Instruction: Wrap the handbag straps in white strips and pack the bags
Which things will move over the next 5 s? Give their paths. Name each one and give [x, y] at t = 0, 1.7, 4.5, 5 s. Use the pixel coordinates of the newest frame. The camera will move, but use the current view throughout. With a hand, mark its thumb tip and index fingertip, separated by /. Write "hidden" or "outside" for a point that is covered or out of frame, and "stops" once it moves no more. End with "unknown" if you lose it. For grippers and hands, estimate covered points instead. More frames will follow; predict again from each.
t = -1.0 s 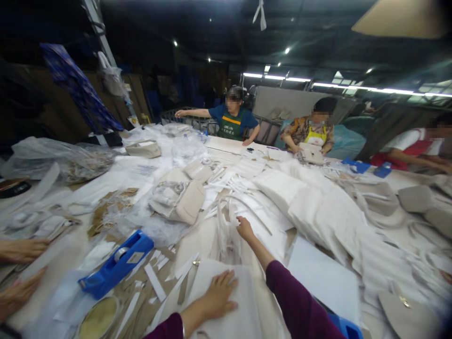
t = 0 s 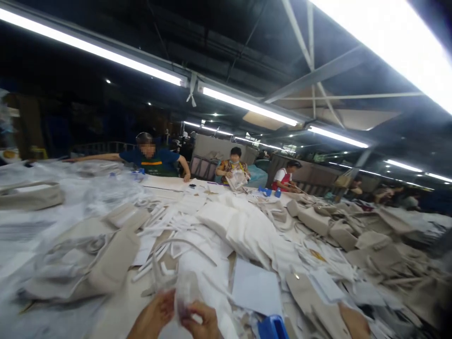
beige handbag with white-wrapped straps: [177, 328] outside outside outside
left hand: [169, 279]/[179, 289] [198, 287]/[198, 286] [208, 301]/[204, 294] [196, 295]/[204, 301]
right hand: [180, 323]/[179, 320] [209, 330]/[196, 326] [192, 312]/[193, 324] [198, 334]/[198, 338]

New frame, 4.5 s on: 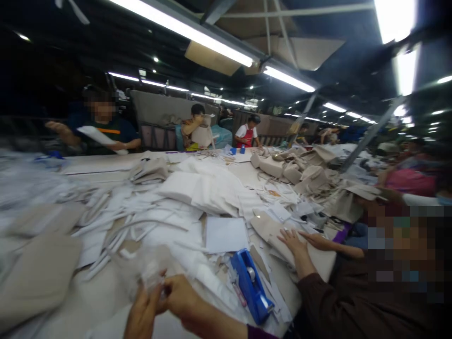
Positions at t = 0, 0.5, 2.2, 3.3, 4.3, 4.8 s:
beige handbag with white-wrapped straps: [159, 325] outside outside outside outside outside
left hand: [161, 283]/[161, 273] [148, 281]/[164, 277] unknown
right hand: [144, 299]/[150, 307] [159, 311]/[158, 316] [166, 324]/[163, 323] outside [169, 334]/outside [173, 328]/outside

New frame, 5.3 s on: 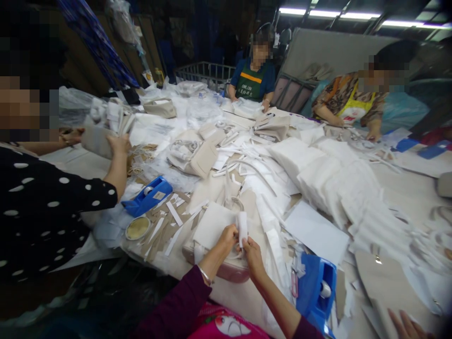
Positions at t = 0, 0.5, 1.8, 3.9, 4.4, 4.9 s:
beige backing strip: hidden hidden hidden [193, 220] [262, 231] [258, 250]
left hand: [240, 232]/[244, 231] [249, 231]/[245, 231] [245, 231]/[243, 230] [240, 228]/[241, 230] [247, 232]/[244, 236] [251, 231]/[246, 235]
right hand: [243, 238]/[241, 245] [245, 235]/[239, 243] [240, 215]/[242, 210] [202, 207]/[201, 208] [261, 225]/[263, 230] [266, 248]/[261, 241]

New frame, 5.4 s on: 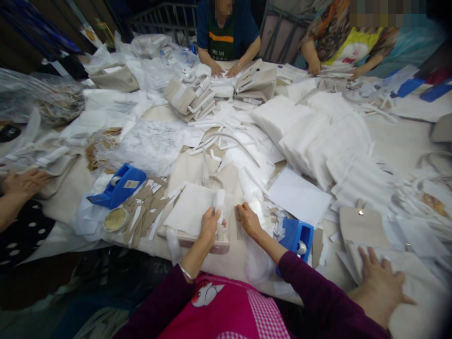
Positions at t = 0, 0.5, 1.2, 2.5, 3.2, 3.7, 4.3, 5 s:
beige handbag with white-wrapped straps: [198, 217] [198, 217] [197, 218] [196, 218] [194, 222] [189, 223] stops
beige backing strip: [238, 222] [238, 224] [235, 216] [236, 212] hidden hidden hidden hidden
small white wrapping strip: hidden hidden hidden hidden [221, 210] [220, 212] [212, 213] [212, 217]
left hand: [223, 210]/[221, 214] [224, 210]/[222, 214] [223, 211]/[220, 215] [221, 211]/[219, 214] [218, 212]/[211, 214] [217, 212]/[215, 215] stops
right hand: [243, 217]/[238, 212] [242, 217]/[238, 216] [242, 216]/[242, 213] [238, 219]/[236, 217] [223, 213]/[224, 215] [236, 216]/[229, 212] [214, 208]/[213, 210] [211, 209]/[208, 211]

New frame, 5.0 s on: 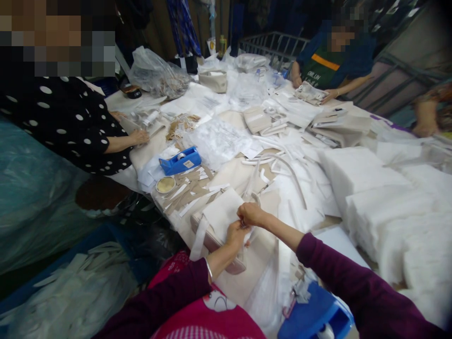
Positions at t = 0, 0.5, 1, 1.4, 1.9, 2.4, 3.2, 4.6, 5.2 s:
beige handbag with white-wrapped straps: [223, 226] [225, 224] [229, 222] [232, 222] [231, 221] [229, 220] [223, 222] [229, 224] [227, 223]
small white wrapping strip: [244, 229] [246, 231] [253, 227] [254, 228] [255, 229] [254, 229] [247, 224] [254, 221] hidden
piece of clear tape: hidden hidden hidden hidden outside [283, 303] [250, 223] hidden hidden
left hand: [252, 226]/[250, 227] [252, 228]/[249, 228] [256, 228]/[252, 229] [258, 229]/[253, 226] [258, 230]/[251, 221] [253, 227]/[248, 223] [252, 227]/[250, 224] [253, 225]/[249, 225] [234, 186]/[239, 184]
right hand: [246, 222]/[243, 222] [260, 233]/[245, 227] [303, 252]/[303, 235] outside outside unknown

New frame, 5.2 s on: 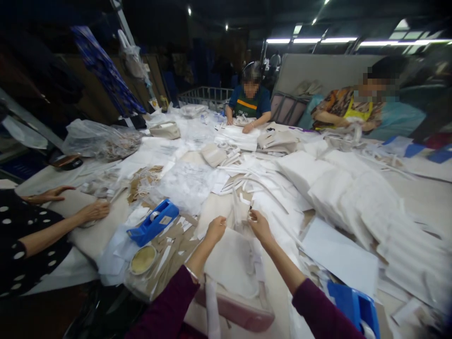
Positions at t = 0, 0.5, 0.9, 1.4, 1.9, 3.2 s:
beige handbag with white-wrapped straps: [234, 271] [225, 258] [215, 254] [197, 280] [199, 323] [222, 295]
left hand: [225, 225]/[228, 220] [221, 209]/[223, 209] [239, 177]/[240, 173] [224, 191]/[227, 196] [218, 236]/[228, 237] [230, 234]/[238, 228]
right hand: [250, 223]/[251, 212] [223, 191]/[226, 194] [243, 188]/[231, 194] [240, 162]/[237, 155] [246, 213]/[246, 193] [239, 241]/[238, 249]

